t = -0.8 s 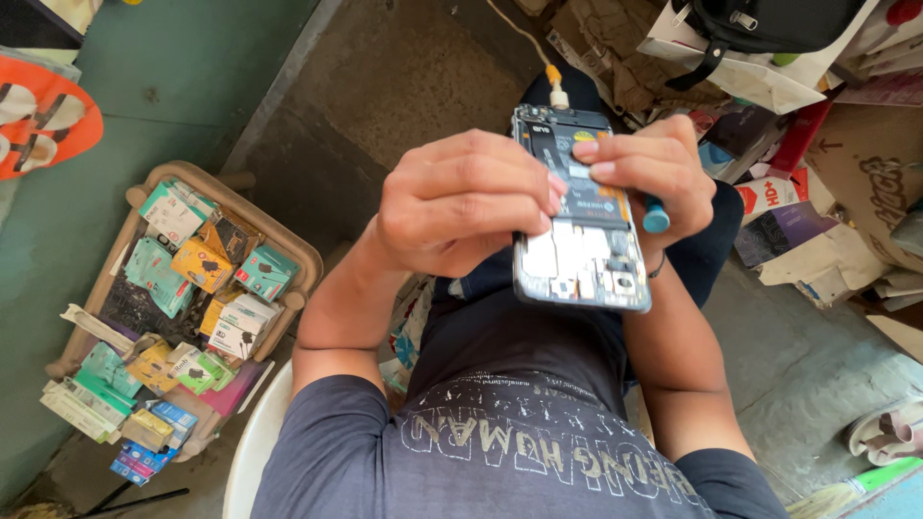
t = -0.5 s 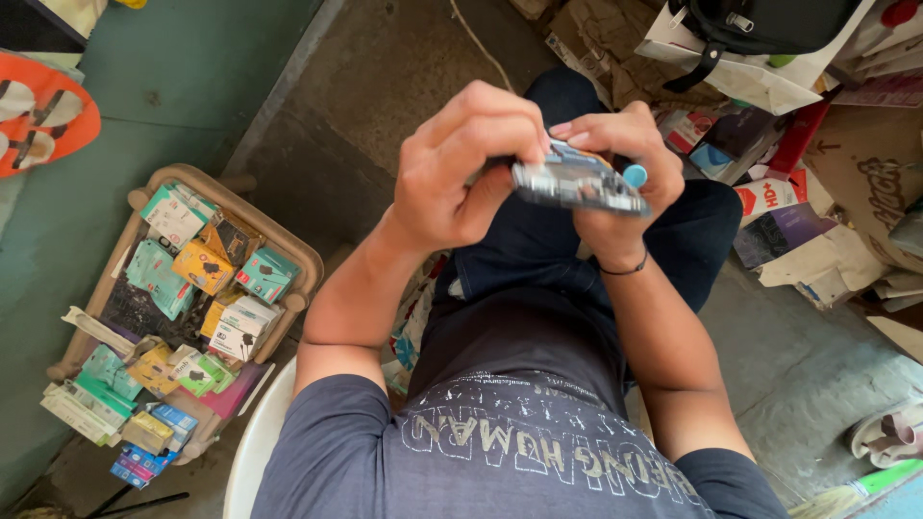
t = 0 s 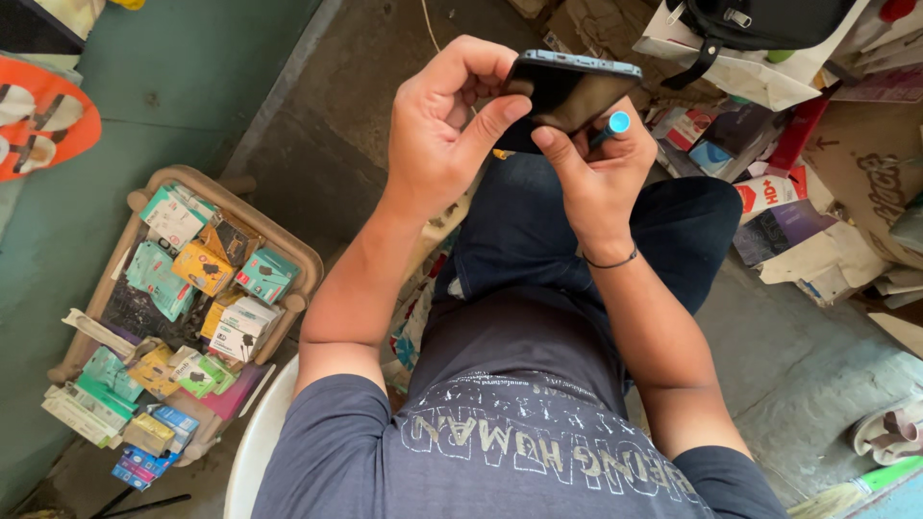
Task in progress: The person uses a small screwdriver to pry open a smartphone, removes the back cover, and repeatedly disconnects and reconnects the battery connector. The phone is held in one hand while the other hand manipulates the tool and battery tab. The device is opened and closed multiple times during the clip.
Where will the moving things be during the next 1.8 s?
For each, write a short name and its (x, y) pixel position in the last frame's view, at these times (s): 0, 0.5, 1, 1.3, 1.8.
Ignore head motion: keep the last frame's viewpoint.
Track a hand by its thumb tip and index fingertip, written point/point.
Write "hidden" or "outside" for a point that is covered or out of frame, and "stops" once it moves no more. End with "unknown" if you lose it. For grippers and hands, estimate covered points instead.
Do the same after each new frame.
smartphone with back cover removed: (565, 98) (554, 94) (545, 87) (544, 82) (536, 80)
small screwdriver with blue cap: (611, 128) (606, 125) (601, 121) (600, 116) (595, 111)
left hand: (529, 103)/(518, 78) (524, 94)/(518, 71) (516, 77)/(516, 58) (514, 74)/(509, 51) (508, 64)/(506, 49)
right hand: (540, 129)/(566, 110) (534, 129)/(563, 117) (531, 122)/(555, 116) (532, 119)/(553, 111) (527, 117)/(546, 108)

